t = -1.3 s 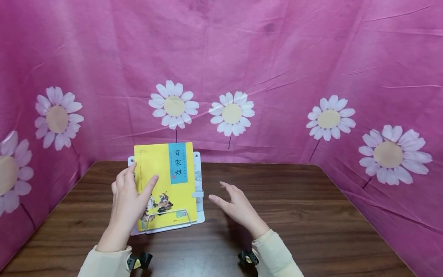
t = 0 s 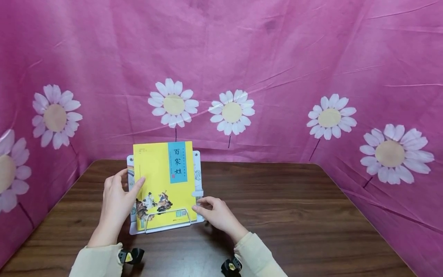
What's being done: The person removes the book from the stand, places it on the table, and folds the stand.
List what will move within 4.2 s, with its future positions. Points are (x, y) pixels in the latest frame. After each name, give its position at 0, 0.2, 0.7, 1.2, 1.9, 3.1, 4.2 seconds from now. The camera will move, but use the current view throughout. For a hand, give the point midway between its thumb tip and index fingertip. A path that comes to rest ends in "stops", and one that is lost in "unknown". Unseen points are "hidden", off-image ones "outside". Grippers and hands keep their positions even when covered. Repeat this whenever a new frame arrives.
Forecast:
yellow book: (165, 185) (164, 185) (165, 186) (167, 184) (164, 181) (163, 176) (173, 172)
left hand: (134, 175) (136, 177) (141, 183) (143, 182) (140, 179) (136, 173) (145, 169)
right hand: (197, 208) (197, 210) (197, 214) (197, 214) (196, 215) (193, 209) (205, 191)

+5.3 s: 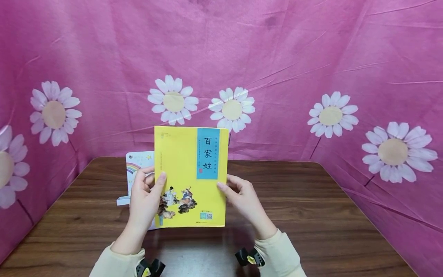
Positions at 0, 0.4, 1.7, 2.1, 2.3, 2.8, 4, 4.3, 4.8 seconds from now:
yellow book: (191, 177) (193, 179) (199, 183) (199, 183) (199, 183) (198, 184) (202, 185) (206, 181) (212, 181)
left hand: (163, 171) (165, 172) (173, 176) (173, 176) (174, 176) (173, 176) (178, 177) (182, 177) (186, 180)
right hand: (221, 183) (224, 184) (227, 183) (227, 184) (227, 183) (225, 185) (230, 183) (233, 180) (238, 178)

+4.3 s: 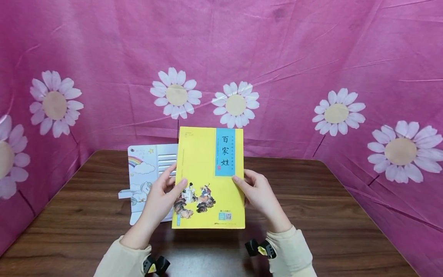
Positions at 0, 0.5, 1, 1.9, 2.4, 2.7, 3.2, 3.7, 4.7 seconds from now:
yellow book: (210, 177) (215, 177) (218, 173) (234, 167) stops
left hand: (185, 173) (189, 176) (192, 174) (208, 167) (211, 164) (211, 165) stops
right hand: (236, 177) (241, 175) (245, 170) (261, 165) stops

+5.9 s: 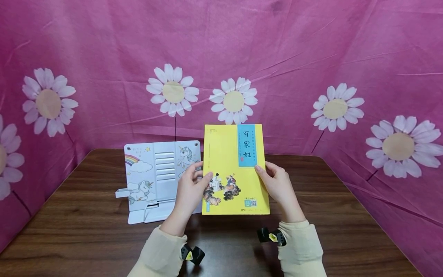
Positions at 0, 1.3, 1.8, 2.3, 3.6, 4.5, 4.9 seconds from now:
yellow book: (235, 168) (240, 171) (243, 170) (243, 171) (242, 173) stops
left hand: (212, 168) (217, 171) (219, 171) (221, 172) (221, 174) stops
right hand: (261, 165) (266, 169) (269, 169) (269, 170) (268, 174) (267, 177) (268, 178)

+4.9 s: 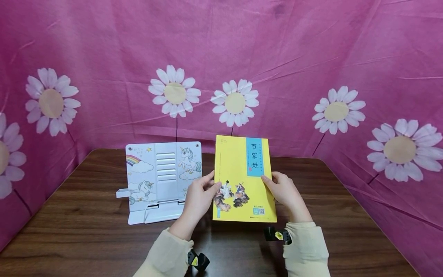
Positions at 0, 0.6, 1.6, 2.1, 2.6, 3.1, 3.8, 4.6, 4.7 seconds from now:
yellow book: (244, 177) (244, 177) (244, 177) (244, 178) (245, 179) (245, 180) (248, 182) (250, 187) (250, 187)
left hand: (222, 178) (222, 178) (223, 179) (223, 179) (223, 180) (223, 180) (227, 183) (230, 187) (230, 188)
right hand: (269, 179) (269, 179) (270, 180) (270, 181) (270, 183) (270, 182) (274, 184) (276, 190) (276, 190)

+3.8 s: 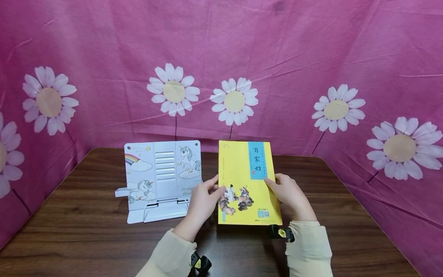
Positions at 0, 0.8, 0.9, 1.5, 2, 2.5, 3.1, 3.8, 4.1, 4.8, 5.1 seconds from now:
yellow book: (247, 181) (249, 186) (250, 186) (250, 189) (250, 192) (249, 197) (250, 202) stops
left hand: (226, 182) (230, 186) (229, 187) (230, 191) (233, 199) (231, 204) (236, 210) (239, 213) (238, 208) (226, 188) (213, 180)
right hand: (273, 183) (275, 189) (275, 189) (277, 192) (276, 195) (275, 199) (276, 203) (280, 207) (283, 200) (265, 181) (258, 179)

